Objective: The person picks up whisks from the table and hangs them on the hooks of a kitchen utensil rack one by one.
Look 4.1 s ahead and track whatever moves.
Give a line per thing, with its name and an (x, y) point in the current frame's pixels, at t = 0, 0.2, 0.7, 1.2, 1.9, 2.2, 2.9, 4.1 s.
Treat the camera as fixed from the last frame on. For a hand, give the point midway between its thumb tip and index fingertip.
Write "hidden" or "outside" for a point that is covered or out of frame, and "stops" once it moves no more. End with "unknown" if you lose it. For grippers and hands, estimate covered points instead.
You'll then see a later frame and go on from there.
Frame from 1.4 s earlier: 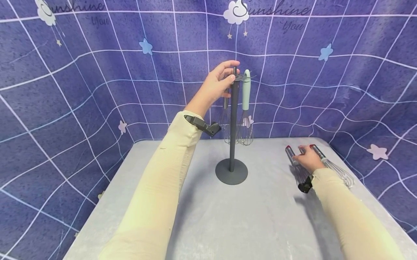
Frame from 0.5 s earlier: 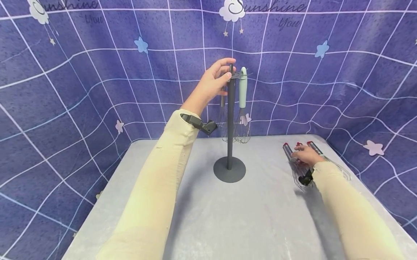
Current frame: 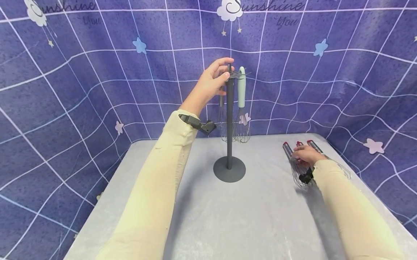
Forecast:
large steel whisk with red cap: (293, 162) (293, 162) (293, 162) (292, 160) (293, 156) (292, 154) (290, 152) (287, 147)
right hand: (289, 153) (289, 155) (287, 155) (287, 154) (288, 149) (286, 146) (285, 141) (281, 136)

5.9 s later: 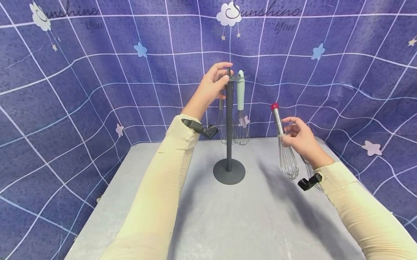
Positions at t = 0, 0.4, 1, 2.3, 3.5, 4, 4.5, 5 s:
large steel whisk with red cap: (282, 142) (282, 139) (279, 137) (270, 131) (264, 125) (262, 123) (260, 122) (259, 121)
right hand: (278, 130) (277, 128) (274, 125) (265, 120) (260, 114) (259, 112) (257, 111) (255, 111)

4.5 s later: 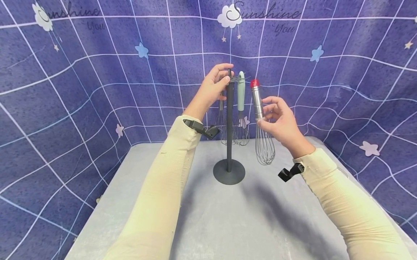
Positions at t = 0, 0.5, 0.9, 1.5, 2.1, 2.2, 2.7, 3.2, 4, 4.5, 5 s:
large steel whisk with red cap: (261, 122) (260, 121) (258, 122) (257, 121) (256, 121) (256, 121) (253, 120) (249, 120) (243, 119) (241, 118) (240, 117)
right hand: (257, 112) (255, 111) (254, 112) (252, 112) (251, 112) (251, 112) (249, 112) (245, 113) (239, 113) (237, 113) (235, 112)

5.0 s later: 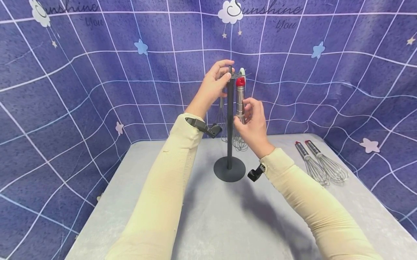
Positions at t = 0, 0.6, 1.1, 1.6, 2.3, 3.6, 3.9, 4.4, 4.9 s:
right hand: (236, 110) (236, 109) (237, 108) (238, 108) (244, 113) (266, 127) (267, 130) (270, 135) (272, 137)

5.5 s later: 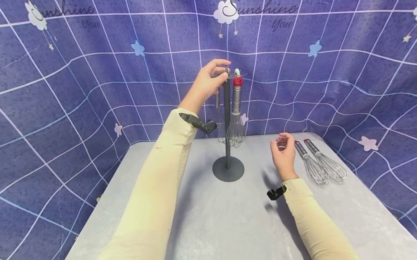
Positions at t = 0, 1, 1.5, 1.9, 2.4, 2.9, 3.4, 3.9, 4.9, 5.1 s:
right hand: (272, 138) (285, 130) (296, 127) (297, 129) (299, 135) (300, 141) (300, 144) (301, 148) (302, 154) (301, 155)

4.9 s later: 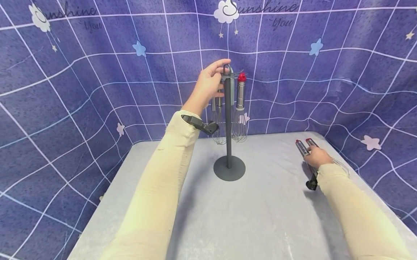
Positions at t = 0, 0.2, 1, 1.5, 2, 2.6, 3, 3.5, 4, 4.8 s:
slim steel whisk with red tip: (308, 158) (308, 158) (307, 158) (307, 154) (305, 149) (304, 144) (304, 142) (304, 139) (303, 136) (298, 130)
right hand: (303, 154) (303, 155) (302, 154) (300, 150) (297, 146) (299, 140) (299, 137) (298, 134) (298, 130) (292, 123)

